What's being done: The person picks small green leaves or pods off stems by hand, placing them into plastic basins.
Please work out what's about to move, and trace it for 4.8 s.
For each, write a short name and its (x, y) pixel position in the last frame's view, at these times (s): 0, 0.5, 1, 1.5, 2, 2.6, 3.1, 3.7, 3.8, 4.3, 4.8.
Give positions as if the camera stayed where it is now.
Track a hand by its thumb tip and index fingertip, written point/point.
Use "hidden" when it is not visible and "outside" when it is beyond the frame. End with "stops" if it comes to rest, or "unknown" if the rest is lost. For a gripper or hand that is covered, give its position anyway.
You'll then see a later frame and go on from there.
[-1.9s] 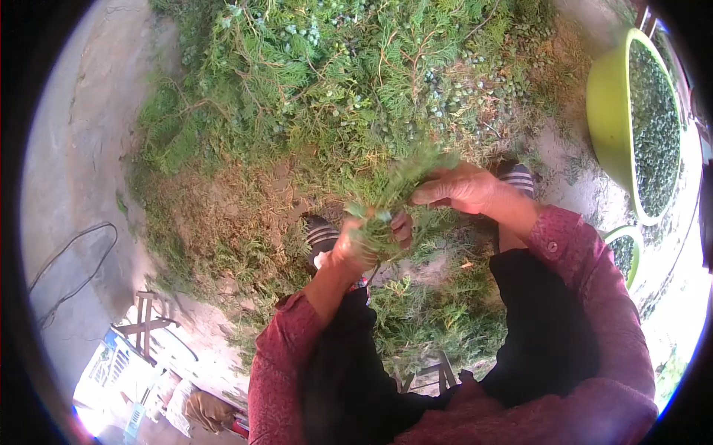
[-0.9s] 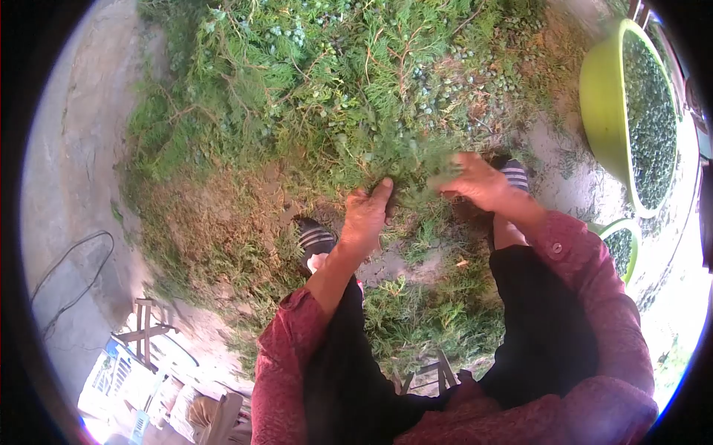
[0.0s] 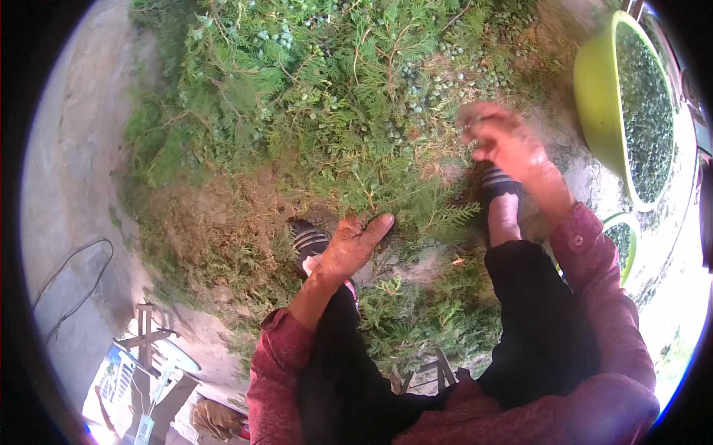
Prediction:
large green cypress sprig: (403, 200) (416, 219) (418, 233) (422, 249) (422, 255) (325, 238) hidden hidden hidden hidden hidden
left hand: (389, 214)/(393, 202) (408, 233)/(408, 231) (412, 248)/(410, 255) (412, 270)/(399, 276) (412, 268)/(420, 260) (301, 240)/(309, 233) (321, 255)/(305, 244) (386, 212)/(381, 202) (382, 214)/(381, 203) (381, 215)/(384, 202) (403, 223)/(387, 193)
right hand: (470, 120)/(461, 119) (415, 173)/(416, 164) (410, 181)/(394, 183) (457, 166)/(441, 169) (400, 207)/(386, 206) (464, 127)/(460, 131) (450, 146)/(447, 151) (455, 158)/(454, 163) (452, 164)/(449, 168) (408, 189)/(403, 188) (409, 182)/(408, 185)

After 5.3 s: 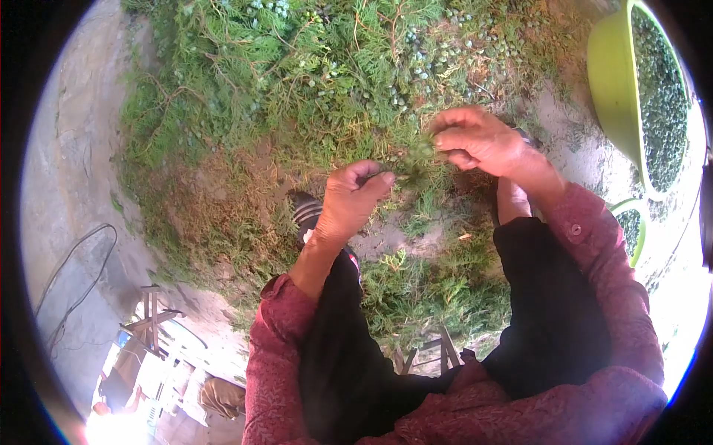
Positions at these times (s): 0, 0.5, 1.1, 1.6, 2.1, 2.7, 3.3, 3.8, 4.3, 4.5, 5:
small green cypress sprig: (410, 165) (407, 183) (413, 180) (416, 186) (397, 185) (398, 188) (377, 186) (409, 181) (414, 174) (407, 174) (378, 182)
left hand: (390, 178)/(386, 176) (385, 187)/(381, 197) (400, 203)/(393, 194) (399, 193)/(392, 195) (375, 186)/(372, 176) (379, 181)/(376, 175) (372, 211)/(363, 196) (404, 207)/(394, 196) (413, 208)/(418, 201) (411, 203)/(408, 200) (351, 179)/(350, 180)
right hand: (439, 140)/(437, 142) (431, 136)/(426, 137) (414, 158)/(415, 159) (410, 140)/(416, 132) (424, 177)/(405, 179) (401, 180)/(396, 177) (590, 184)/(586, 177) (640, 275)/(643, 273) (445, 177)/(439, 153) (429, 191)/(431, 176) (452, 126)/(450, 132)

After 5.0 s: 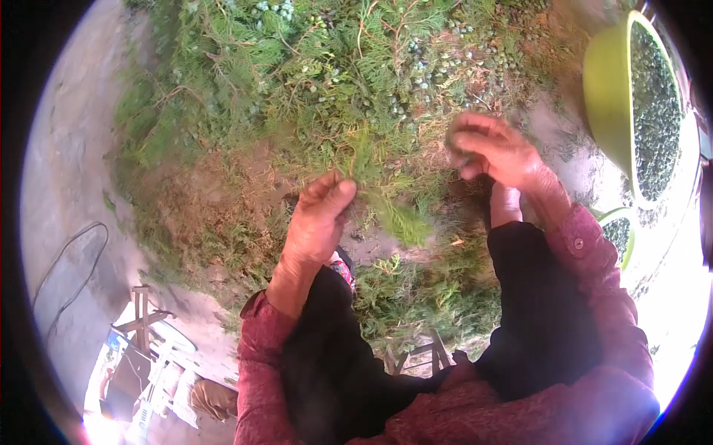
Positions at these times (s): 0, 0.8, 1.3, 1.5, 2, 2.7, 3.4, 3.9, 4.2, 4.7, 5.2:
small green cypress sprig: (381, 191) (263, 226) hidden hidden hidden hidden hidden hidden hidden hidden hidden
left hand: (355, 188)/(353, 188) (262, 241)/(257, 233) (367, 190)/(348, 169) (361, 181)/(346, 168) (362, 192)/(368, 186) (384, 203)/(377, 185) (400, 192)/(402, 199) (400, 196)/(397, 193) (399, 204)/(399, 210) (409, 212)/(416, 216) (332, 247)/(327, 243)
right hand: (453, 139)/(451, 144) (413, 212)/(420, 211) (416, 205)/(422, 201) (420, 205)/(424, 203) (424, 194)/(427, 196) (430, 185)/(434, 189) (422, 185)/(420, 170) (400, 195)/(399, 185) (407, 198)/(402, 200) (409, 199)/(410, 206) (445, 178)/(439, 184)

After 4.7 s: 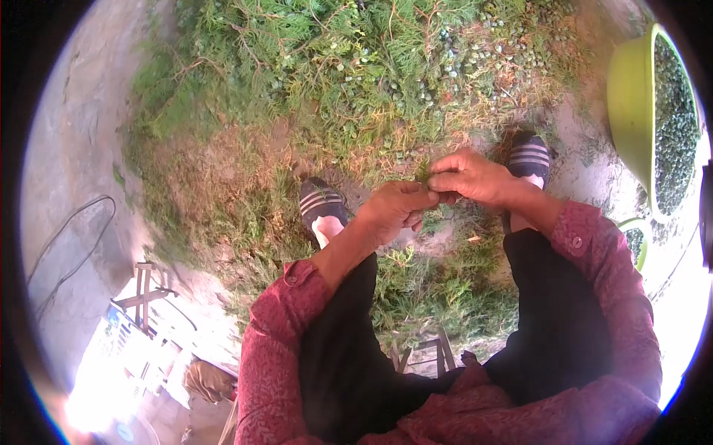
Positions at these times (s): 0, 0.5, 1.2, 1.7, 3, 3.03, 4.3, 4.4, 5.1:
handful of green cypress tips and pods: hidden (480, 174) (451, 185) (436, 188) (434, 191) (433, 189) (459, 173) (452, 176) (466, 183)
left hand: (433, 199)/(439, 204) (348, 231)/(342, 227) (337, 168)/(332, 162) (375, 167)/(374, 160) (288, 168)/(286, 164) (289, 167)/(287, 163) (411, 164)/(408, 160) (424, 161)/(423, 160) (417, 157)/(412, 154)
right hand: (434, 185)/(434, 193) (472, 166)/(465, 173) (442, 176)/(445, 184) (428, 185)/(427, 186) (425, 178)/(426, 190) (427, 173)/(426, 186) (452, 155)/(446, 168) (446, 162)/(437, 167) (456, 180)/(453, 183)

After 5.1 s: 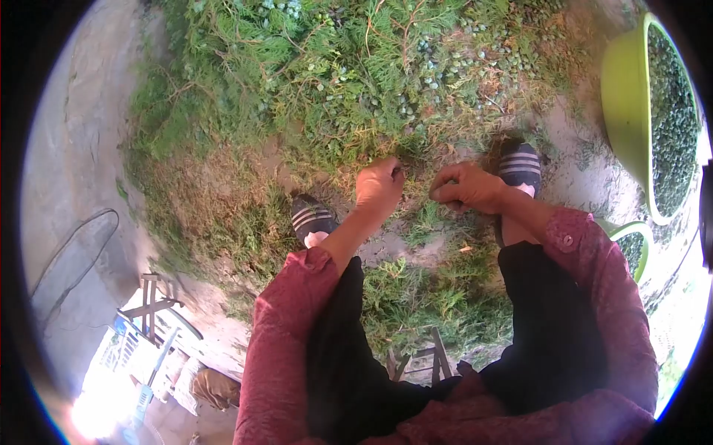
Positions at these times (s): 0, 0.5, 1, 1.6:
handful of green cypress tips and pods: (448, 198) (449, 190) (443, 196) (427, 188)
left hand: (401, 172)/(396, 169) (436, 192)/(434, 178) (373, 165)/(369, 152) (408, 192)/(403, 179)
right hand: (437, 195)/(436, 198) (439, 171)/(433, 177) (426, 184)/(429, 194) (416, 167)/(413, 181)

